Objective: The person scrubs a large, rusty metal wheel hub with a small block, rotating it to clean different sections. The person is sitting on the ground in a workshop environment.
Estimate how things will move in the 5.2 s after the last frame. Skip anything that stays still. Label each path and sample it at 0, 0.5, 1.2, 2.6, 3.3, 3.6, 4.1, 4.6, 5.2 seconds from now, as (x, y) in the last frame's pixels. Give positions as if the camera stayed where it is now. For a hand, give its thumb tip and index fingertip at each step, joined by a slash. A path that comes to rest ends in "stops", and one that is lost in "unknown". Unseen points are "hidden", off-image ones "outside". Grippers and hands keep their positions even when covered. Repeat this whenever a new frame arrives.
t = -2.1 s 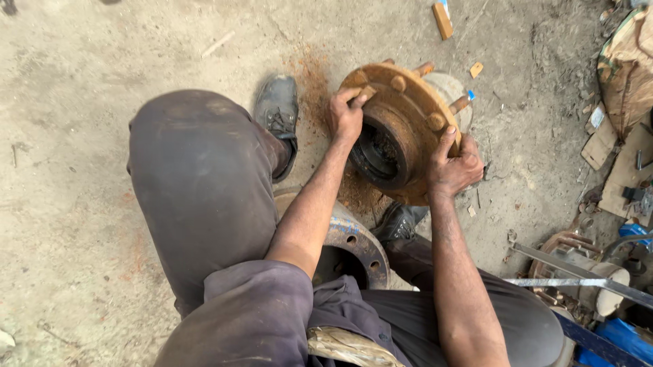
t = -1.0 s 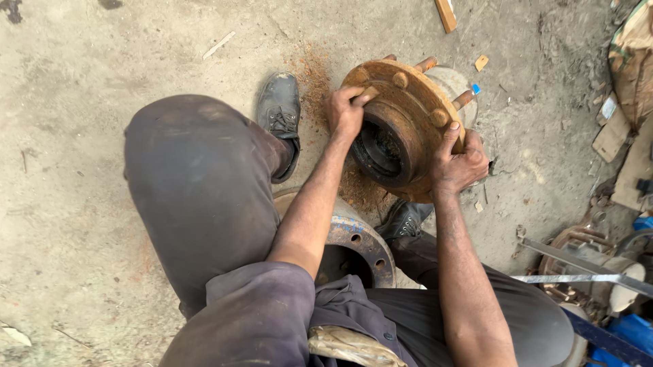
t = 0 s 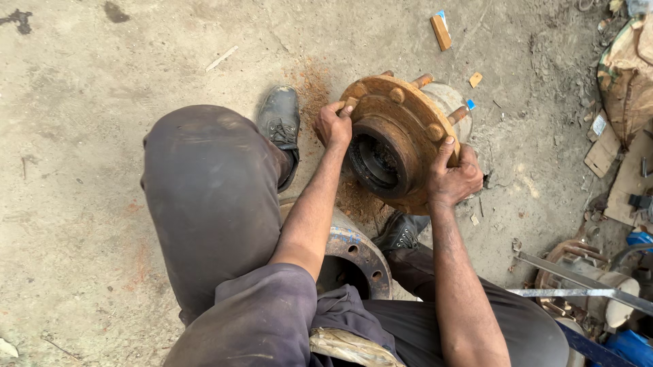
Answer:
rusty metal wheel hub: (404, 141) (408, 137) (407, 136) (403, 138) (403, 139) (401, 140) (395, 142) (391, 140) (390, 149)
small tan scrubbing block: (350, 104) (366, 88) (370, 96) (360, 74) (350, 59) (343, 65) (357, 74) (344, 74) (344, 80)
left hand: (350, 105)/(346, 102) (363, 94)/(362, 87) (362, 100)/(363, 104) (359, 76)/(361, 79) (355, 67)/(352, 63) (344, 67)/(344, 69) (356, 74)/(356, 72) (344, 81)/(345, 80) (347, 80)/(343, 76)
right hand: (450, 135)/(454, 150) (450, 133)/(452, 152) (448, 132)/(448, 147) (447, 135)/(449, 154) (445, 135)/(449, 150) (447, 136)/(450, 153) (432, 145)/(435, 156) (426, 146)/(431, 158) (431, 151)/(438, 156)

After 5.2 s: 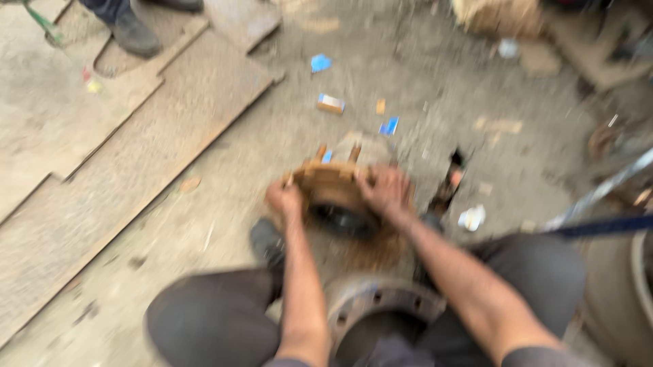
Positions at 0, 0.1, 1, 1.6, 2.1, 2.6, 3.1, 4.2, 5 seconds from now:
rusty metal wheel hub: (345, 192) (345, 193) (348, 189) (348, 182) (344, 176) (346, 173) (347, 172) (333, 178) (321, 178)
small tan scrubbing block: (287, 179) (294, 172) (371, 174) (386, 184) (385, 175) (390, 156) (408, 162) (356, 181) (355, 189)
left hand: (288, 178)/(285, 178) (296, 174)/(287, 174) (374, 178)/(370, 173) (366, 175)/(353, 157) (365, 162)/(350, 150) (365, 143)/(353, 131) (342, 155)/(344, 124) (343, 146)/(339, 134) (346, 150)/(339, 137)
right hand: (357, 174)/(369, 171) (358, 174)/(370, 177) (375, 173)/(369, 176) (373, 185)/(385, 178) (370, 178)/(378, 181) (381, 163)/(382, 158) (406, 163)/(408, 156) (356, 184)/(359, 180) (358, 192)/(359, 187)

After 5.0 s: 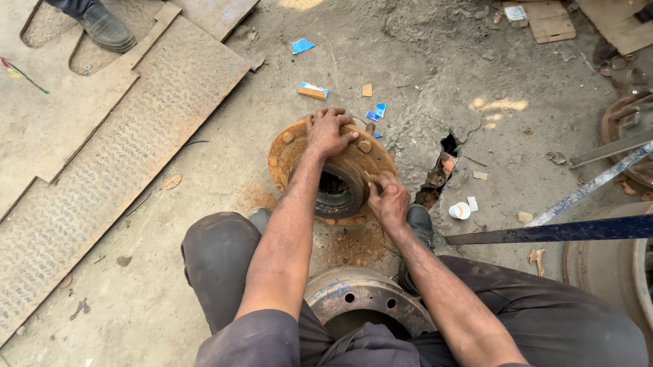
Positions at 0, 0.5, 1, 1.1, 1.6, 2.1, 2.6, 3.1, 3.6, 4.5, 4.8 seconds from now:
small tan scrubbing block: (370, 177) (373, 171) (358, 161) (348, 154) (370, 171) (369, 165) (383, 165) (379, 164) (362, 154) (364, 157) (381, 164)
left hand: (358, 136)/(351, 121) (359, 133)/(355, 123) (354, 116)/(353, 114) (352, 115)/(356, 117) (358, 130)/(355, 121) stops
right hand: (373, 181)/(374, 176) (372, 176)/(372, 171) (362, 162)/(362, 159) (353, 158)/(353, 155) (377, 177)/(377, 173) (372, 170)/(372, 165) (385, 172)/(386, 170) (379, 163)/(383, 162) (365, 155)/(360, 153) (368, 157)/(362, 162) (383, 170)/(380, 166)

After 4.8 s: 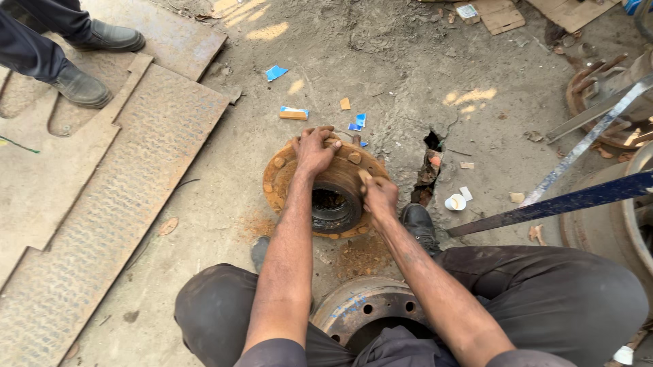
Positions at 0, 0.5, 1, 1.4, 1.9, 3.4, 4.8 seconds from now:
small tan scrubbing block: (365, 177) (367, 163) (366, 157) (350, 151) (365, 174) (377, 188) (386, 182)
right hand: (368, 182)/(365, 179) (369, 167)/(369, 167) (365, 159)/(369, 160) (361, 159)/(364, 159) (365, 178)/(370, 178) (378, 190)/(377, 191) (390, 183)/(390, 190)

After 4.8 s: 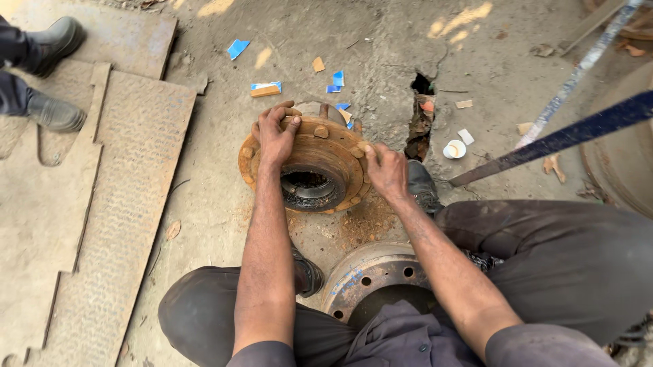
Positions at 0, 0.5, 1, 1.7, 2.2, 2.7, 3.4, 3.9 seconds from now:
small tan scrubbing block: (364, 147) (369, 152) (369, 159) (372, 169) (369, 171) (354, 163) (340, 160) (354, 167)
left hand: (301, 119)/(300, 115) (297, 119)/(295, 115) (322, 125)/(310, 117) (329, 124)/(317, 109) (336, 131)/(323, 108) (334, 133)/(320, 113) (328, 129)/(319, 113) (329, 128)/(320, 109)
right hand: (367, 147)/(371, 154) (369, 155)/(374, 155) (373, 165)/(375, 164) (371, 172)/(377, 173) (369, 173)/(375, 180) (360, 168)/(360, 171) (345, 166)/(345, 178) (359, 170)/(363, 182)

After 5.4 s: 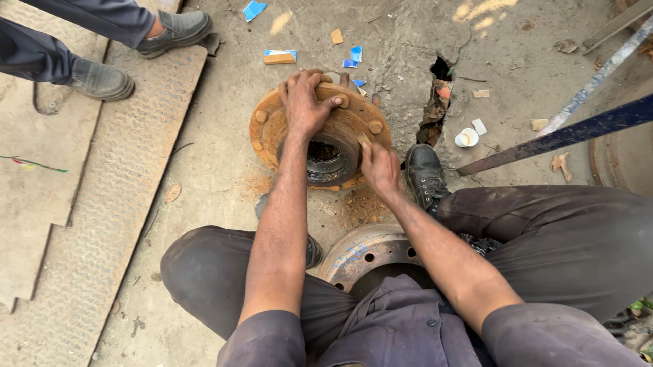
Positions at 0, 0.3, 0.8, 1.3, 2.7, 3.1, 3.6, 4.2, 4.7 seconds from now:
small tan scrubbing block: (364, 141) (368, 162) (368, 154) (370, 156) (382, 136) (382, 152) (384, 155) (390, 156) (395, 177)
right hand: (369, 145)/(368, 157) (370, 166)/(374, 176) (368, 160)/(370, 173) (370, 159)/(363, 169) (383, 142)/(379, 153) (381, 157)/(382, 167) (386, 157)/(380, 170) (390, 156)/(389, 166) (394, 171)/(394, 180)

